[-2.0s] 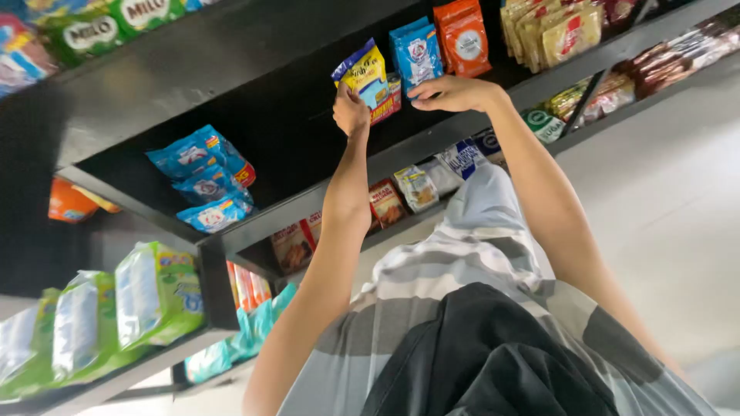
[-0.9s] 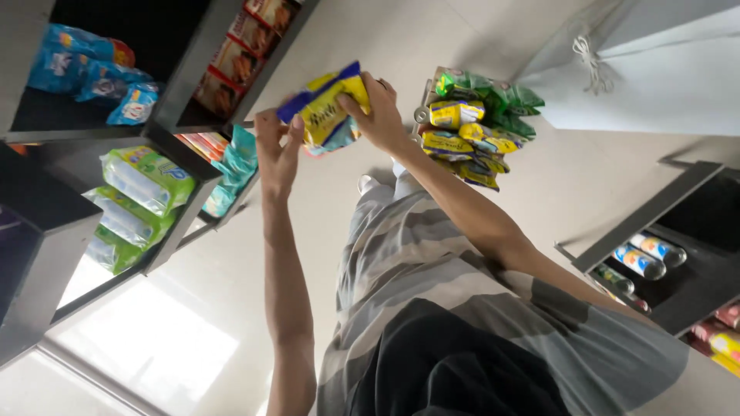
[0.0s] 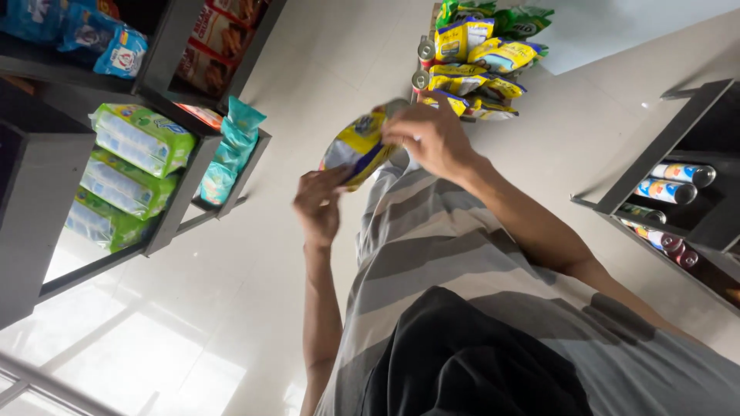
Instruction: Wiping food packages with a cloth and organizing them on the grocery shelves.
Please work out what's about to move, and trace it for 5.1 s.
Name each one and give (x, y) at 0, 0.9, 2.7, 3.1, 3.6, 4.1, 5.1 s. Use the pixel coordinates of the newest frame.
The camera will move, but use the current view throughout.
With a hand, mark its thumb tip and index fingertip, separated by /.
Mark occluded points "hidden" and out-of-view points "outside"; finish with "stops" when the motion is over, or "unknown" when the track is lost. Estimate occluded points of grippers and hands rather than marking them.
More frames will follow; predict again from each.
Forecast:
yellow Birch Tree pouch bundled with a can: (361, 147) (336, 118) outside outside outside hidden hidden
red cloth: hidden hidden hidden outside outside outside (152, 21)
left hand: (345, 182)/(345, 187) (290, 126)/(290, 120) outside outside outside outside (92, 60)/(57, 47)
right hand: (385, 139)/(386, 137) (350, 92)/(357, 84) unknown

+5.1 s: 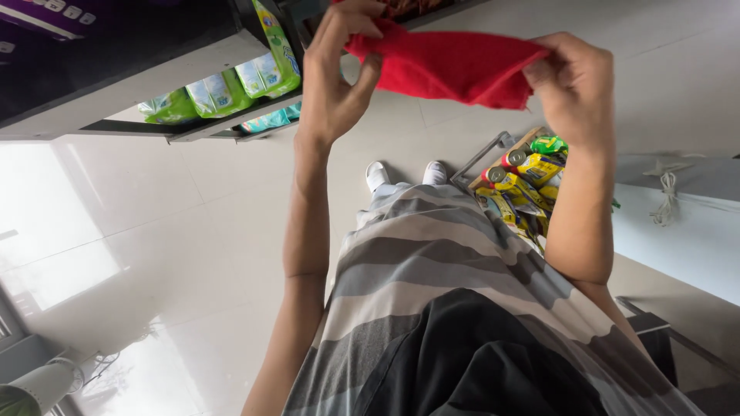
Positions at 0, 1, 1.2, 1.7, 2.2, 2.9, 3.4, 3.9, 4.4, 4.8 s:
red cloth: (445, 66) (428, 79) (435, 104) (466, 88) (505, 81) (496, 100) (493, 95) (496, 142) (495, 105) (493, 131)
left hand: (380, 59)/(374, 37) (429, 93)/(421, 60) (365, 114)/(373, 94) (425, 50)/(416, 37) (493, 77)/(493, 56) (461, 92)/(484, 70) (457, 119)/(472, 86) (477, 120)/(494, 108) (466, 127)/(484, 84) (480, 115)/(488, 85)
right hand: (520, 62)/(521, 56) (437, 85)/(438, 62) (500, 75)/(493, 58) (524, 47)/(532, 43) (542, 87)/(535, 56) (518, 104)/(548, 53) (512, 113)/(521, 94) (541, 101)/(537, 95) (514, 128)/(522, 81) (497, 129)/(514, 87)

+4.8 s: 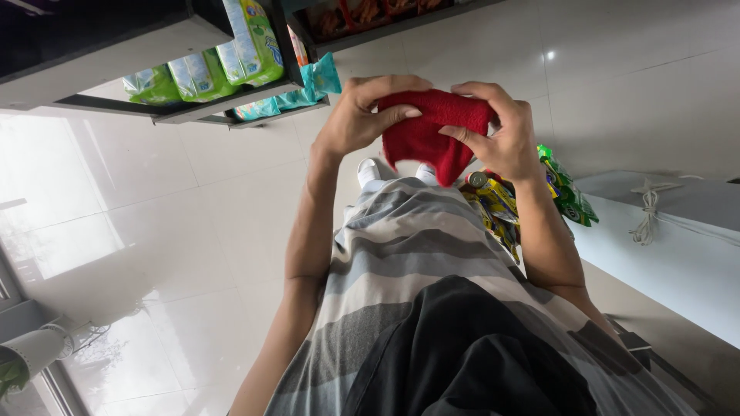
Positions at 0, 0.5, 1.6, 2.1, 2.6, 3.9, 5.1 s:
yellow Birch Tree pouch bundled with a can: hidden hidden hidden outside outside (454, 92) (337, 111)
red cloth: (432, 131) (449, 110) (468, 93) (547, 78) (599, 32) (611, 20) (379, 134)
left hand: (418, 113)/(426, 84) (420, 122)/(438, 74) (453, 104)/(435, 75) (497, 128)/(512, 91) outside (441, 19)/(480, 18) (353, 113)/(382, 106)
right hand: (440, 129)/(456, 89) (471, 125)/(471, 106) (483, 112)/(504, 65) (570, 46)/(582, 25) outside (558, 27)/outside (365, 143)/(365, 101)

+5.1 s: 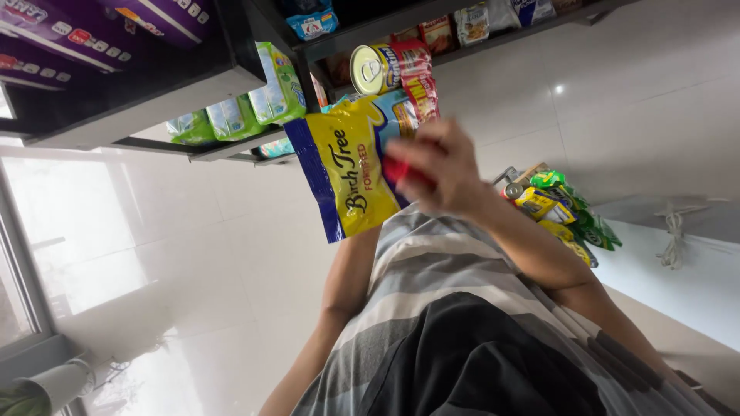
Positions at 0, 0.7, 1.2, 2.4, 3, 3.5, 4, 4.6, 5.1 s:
yellow Birch Tree pouch bundled with a can: (361, 150) (410, 176) (406, 136) (457, 130) (443, 94) (417, 82) (416, 94) (428, 88) (438, 92)
red cloth: (408, 169) (490, 38) (452, 115) (541, 28) (469, 151) (448, 157) (446, 172) (437, 152) (427, 161)
left hand: (378, 152)/(404, 145) (381, 130)/(413, 122) (334, 101)/(358, 63) (397, 130)/(410, 109) (421, 123)/(408, 102) (360, 108)/(392, 91) (371, 113)/(396, 92) (403, 131)/(392, 123) (418, 144)/(397, 109)
right hand: (395, 177)/(395, 142) (456, 42)/(480, 1) (461, 98)/(450, 68) (514, 44)/(529, 19) (449, 151)/(459, 129) (430, 156)/(451, 138) (428, 171)/(447, 159) (419, 149)/(435, 128) (397, 170)/(414, 135)

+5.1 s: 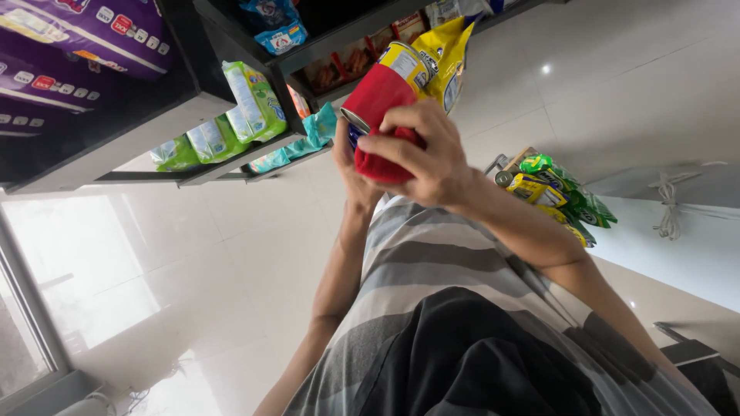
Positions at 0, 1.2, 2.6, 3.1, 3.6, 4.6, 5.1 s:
yellow Birch Tree pouch bundled with a can: (407, 87) (372, 108) (524, 219) (565, 202) (492, 123) outside outside
red cloth: (387, 158) (392, 155) (534, 241) (543, 238) (490, 175) (350, 38) (331, 13)
left hand: (384, 141)/(360, 110) (367, 134)/(349, 117) (469, 231)/(467, 212) (519, 245)/(522, 203) (457, 146)/(463, 134) outside outside
right hand: (360, 171)/(369, 133) (381, 159)/(384, 136) (515, 229)/(526, 224) (549, 203)/(549, 198) (491, 138)/(489, 138) outside/(337, 9) outside

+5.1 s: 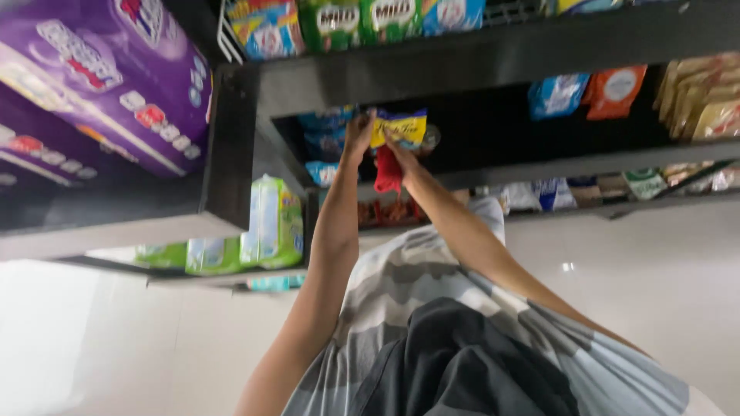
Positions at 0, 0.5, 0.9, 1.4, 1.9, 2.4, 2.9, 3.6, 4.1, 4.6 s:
yellow Birch Tree pouch bundled with a can: (401, 131) (409, 105) (402, 105) (402, 105) (402, 105) (402, 105) (402, 105) hidden hidden hidden
red cloth: (387, 170) (385, 124) (410, 169) (432, 258) outside outside outside outside outside outside
left hand: (379, 109)/(378, 120) (386, 145)/(372, 121) (393, 176)/(383, 147) (407, 269)/(413, 230) (458, 403)/(482, 384) outside (513, 410)/(523, 412) outside (439, 368)/(505, 374) (428, 379)/(485, 392)
right hand: (388, 128)/(380, 139) (385, 99)/(394, 93) (398, 137)/(406, 137) (423, 271)/(439, 232) outside outside outside outside outside outside

